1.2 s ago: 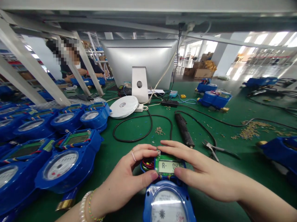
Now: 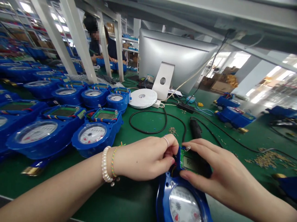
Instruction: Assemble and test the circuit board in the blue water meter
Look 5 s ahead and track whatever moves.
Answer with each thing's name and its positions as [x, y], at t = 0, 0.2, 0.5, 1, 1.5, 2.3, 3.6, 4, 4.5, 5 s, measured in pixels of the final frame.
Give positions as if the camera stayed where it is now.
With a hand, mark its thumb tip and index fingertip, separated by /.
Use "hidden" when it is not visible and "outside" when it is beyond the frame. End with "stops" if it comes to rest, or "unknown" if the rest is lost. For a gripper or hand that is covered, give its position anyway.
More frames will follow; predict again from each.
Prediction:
blue water meter with round dial: [183, 196] [181, 197] [183, 204] [187, 206] [185, 208] [182, 198] [179, 192] [179, 194] [179, 193] [181, 197]
green LCD circuit board in blue tray: [194, 163] [193, 161] [191, 160] [193, 158] [192, 160] [196, 161] [187, 160] [188, 162] [189, 165] [190, 169]
left hand: [172, 162]/[176, 160] [178, 174]/[181, 156] [184, 174]/[183, 151] [197, 178]/[181, 152] [185, 174]/[182, 154] [187, 172]/[179, 162] [178, 162]/[173, 167] [170, 165]/[176, 154] [168, 163]/[174, 158] [183, 177]/[186, 152]
right hand: [183, 169]/[181, 150] [184, 166]/[183, 148] [186, 167]/[185, 148] [187, 165]/[189, 146] [184, 168]/[187, 148] [191, 167]/[191, 147] [182, 166]/[179, 148] [182, 169]/[180, 150] [183, 174]/[182, 153] [180, 178]/[182, 153]

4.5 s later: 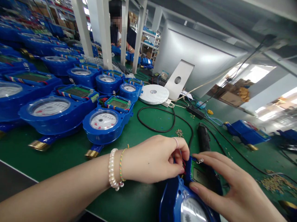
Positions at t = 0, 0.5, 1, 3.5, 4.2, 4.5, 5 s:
blue water meter with round dial: [189, 202] [192, 207] [198, 211] [197, 200] [203, 209] [203, 210] [206, 209]
green LCD circuit board in blue tray: [202, 174] [205, 179] [206, 182] [202, 182] [204, 183] stops
left hand: [181, 167]/[188, 163] [196, 186]/[202, 160] [195, 187]/[197, 162] [174, 188]/[180, 177] [187, 193]/[187, 178] [203, 195]/[199, 160] [202, 196]/[199, 164]
right hand: [194, 182]/[195, 159] [192, 186]/[194, 160] [218, 193]/[210, 162] [216, 195]/[204, 167] [216, 196]/[207, 168] [220, 198]/[209, 166] [230, 197]/[217, 172]

